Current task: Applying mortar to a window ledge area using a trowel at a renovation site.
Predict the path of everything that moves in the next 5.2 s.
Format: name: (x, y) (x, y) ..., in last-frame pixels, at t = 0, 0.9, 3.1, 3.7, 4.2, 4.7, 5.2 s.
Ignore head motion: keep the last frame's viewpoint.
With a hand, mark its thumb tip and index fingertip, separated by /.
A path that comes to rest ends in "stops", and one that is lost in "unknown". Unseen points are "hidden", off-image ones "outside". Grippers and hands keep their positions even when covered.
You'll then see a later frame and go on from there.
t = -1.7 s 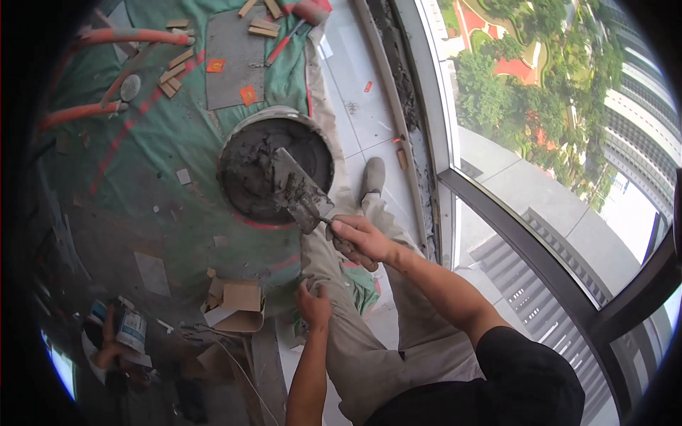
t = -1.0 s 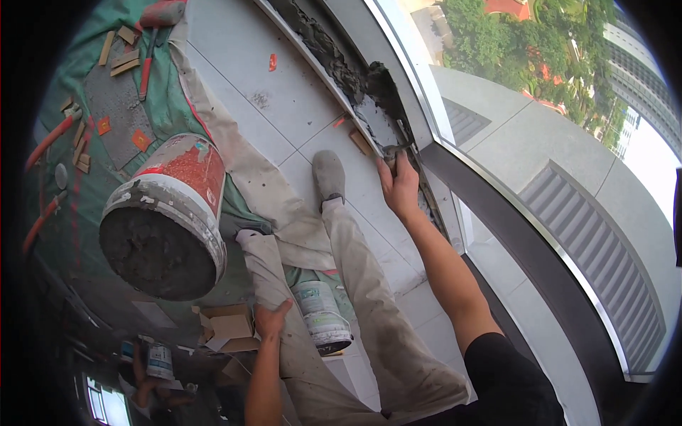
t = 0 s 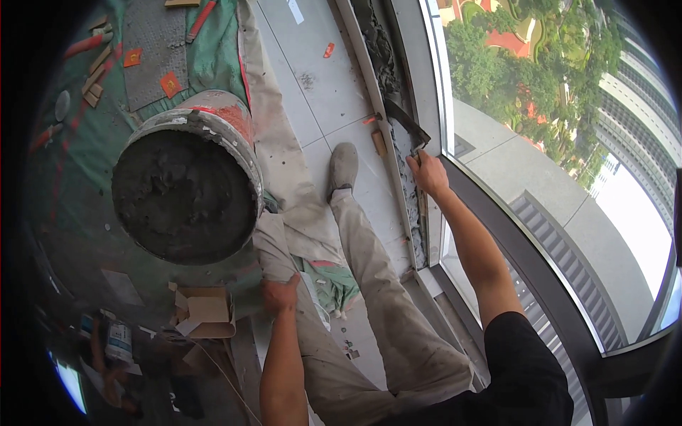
metal trowel: (409, 130) (237, 201) (250, 221) (319, 224) (231, 214) (225, 247) (466, 115)
left hand: (297, 276)/(268, 283) (304, 268)/(278, 278) (294, 274)/(264, 277) (302, 269)/(275, 277) (305, 265)/(280, 275) (300, 269)/(275, 278) (293, 275)/(260, 279)
right hand: (407, 157)/(419, 161) (265, 270)/(279, 252) (312, 276)/(315, 252) (359, 277)/(369, 261) (253, 272)/(272, 264) (280, 288)/(282, 306) (422, 162)/(433, 156)

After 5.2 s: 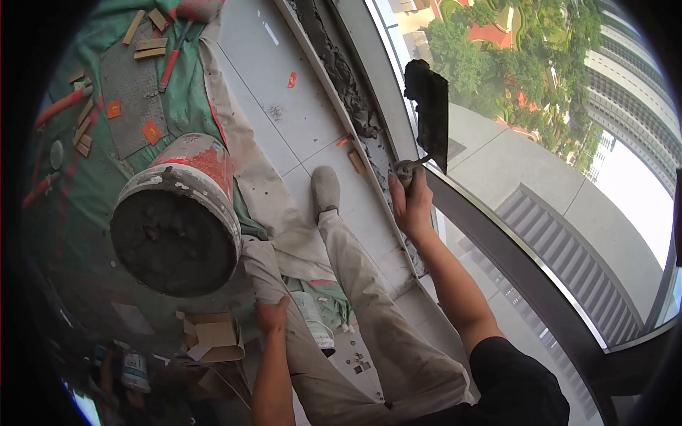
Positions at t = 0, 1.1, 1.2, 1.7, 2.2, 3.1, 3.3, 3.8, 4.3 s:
metal trowel: (429, 126) (385, 163) (310, 203) (295, 251) (266, 231) (358, 220) (202, 371) (412, 304) outside
left hand: (287, 297)/(258, 303) (291, 293)/(265, 300) (291, 292)/(267, 300) (288, 289)/(265, 295) (294, 290)/(272, 296) (287, 421)/(283, 412) (328, 385)/(328, 379) (313, 383)/(311, 377) (203, 412)/(200, 407)
right hand: (389, 181)/(401, 173) (385, 221)/(393, 217) (347, 262)/(353, 248) (329, 278)/(341, 264) (303, 232)/(302, 226) (365, 253)/(376, 236) (306, 358)/(331, 329) (410, 312)/(428, 308) outside

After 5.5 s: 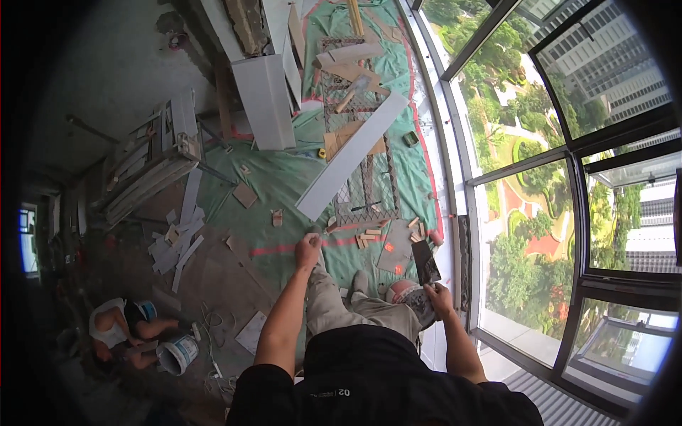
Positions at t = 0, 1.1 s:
metal trowel: (426, 265) (388, 365)
left hand: (320, 238)/(317, 235) (362, 163)/(356, 139)
right hand: (426, 287)/(430, 294) (377, 378)/(370, 382)

